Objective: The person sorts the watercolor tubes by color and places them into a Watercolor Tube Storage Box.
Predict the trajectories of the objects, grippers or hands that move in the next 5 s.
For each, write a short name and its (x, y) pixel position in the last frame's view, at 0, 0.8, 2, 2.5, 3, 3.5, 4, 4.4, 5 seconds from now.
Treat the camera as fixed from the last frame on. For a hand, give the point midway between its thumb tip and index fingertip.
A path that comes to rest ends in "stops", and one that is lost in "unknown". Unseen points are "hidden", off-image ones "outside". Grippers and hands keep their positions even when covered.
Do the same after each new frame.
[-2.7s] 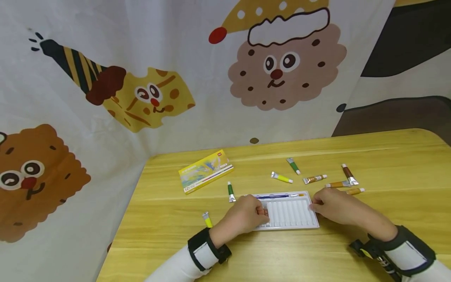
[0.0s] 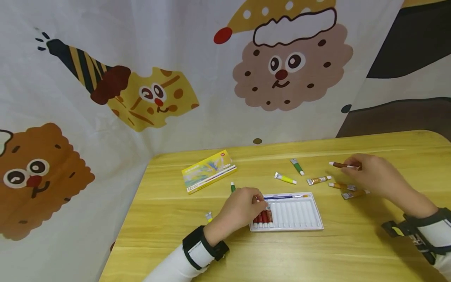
dark brown paint tube: (343, 165) (294, 198) (272, 198) (272, 206) (274, 210) stops
left hand: (268, 205) (294, 198) (281, 203) (274, 213) (272, 219) (277, 219) (276, 221) stops
right hand: (348, 169) (301, 199) (320, 199) (322, 210) stops

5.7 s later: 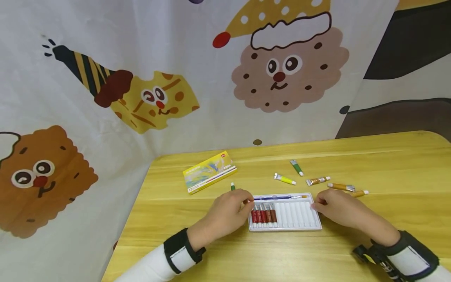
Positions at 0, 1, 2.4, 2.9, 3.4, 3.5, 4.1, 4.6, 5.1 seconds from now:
yellow paint tube: hidden (211, 225) (266, 206) (277, 208) (280, 214) stops
left hand: (256, 205) (213, 228) (270, 208) (280, 211) (280, 216) (280, 217) (280, 222) (279, 223) (284, 225)

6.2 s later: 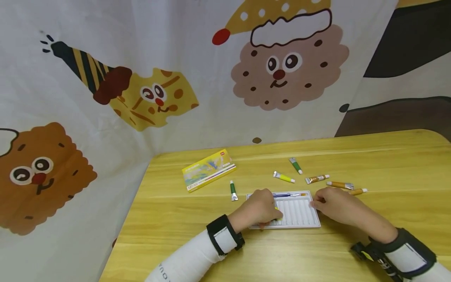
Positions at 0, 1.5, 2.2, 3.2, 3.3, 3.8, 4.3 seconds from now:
left hand: (279, 221) (249, 209) (248, 218) stops
right hand: (317, 207) (316, 208) (317, 208) (311, 193) (305, 186) (284, 178) (286, 182)

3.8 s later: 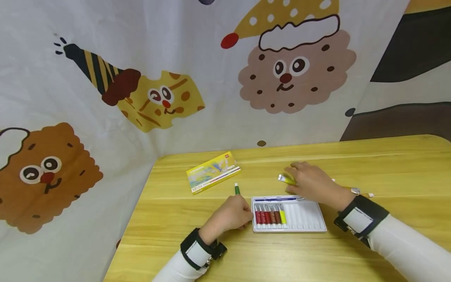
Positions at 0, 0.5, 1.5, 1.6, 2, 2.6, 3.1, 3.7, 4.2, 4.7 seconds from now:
yellow paint tube: (288, 180) (288, 180) (290, 197) (289, 201) (288, 214) stops
right hand: (290, 181) (292, 185) (293, 203) (293, 208) (292, 218) (292, 220) (295, 225) stops

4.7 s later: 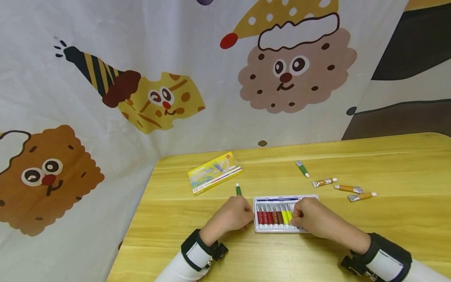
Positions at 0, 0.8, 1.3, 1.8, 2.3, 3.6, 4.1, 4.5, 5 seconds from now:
green paint tube: (238, 191) (238, 192) (239, 195) (251, 188) (272, 208) (295, 208) (294, 216) stops
left hand: (253, 220) (240, 199) (235, 202) (249, 192) (269, 210) (255, 221) stops

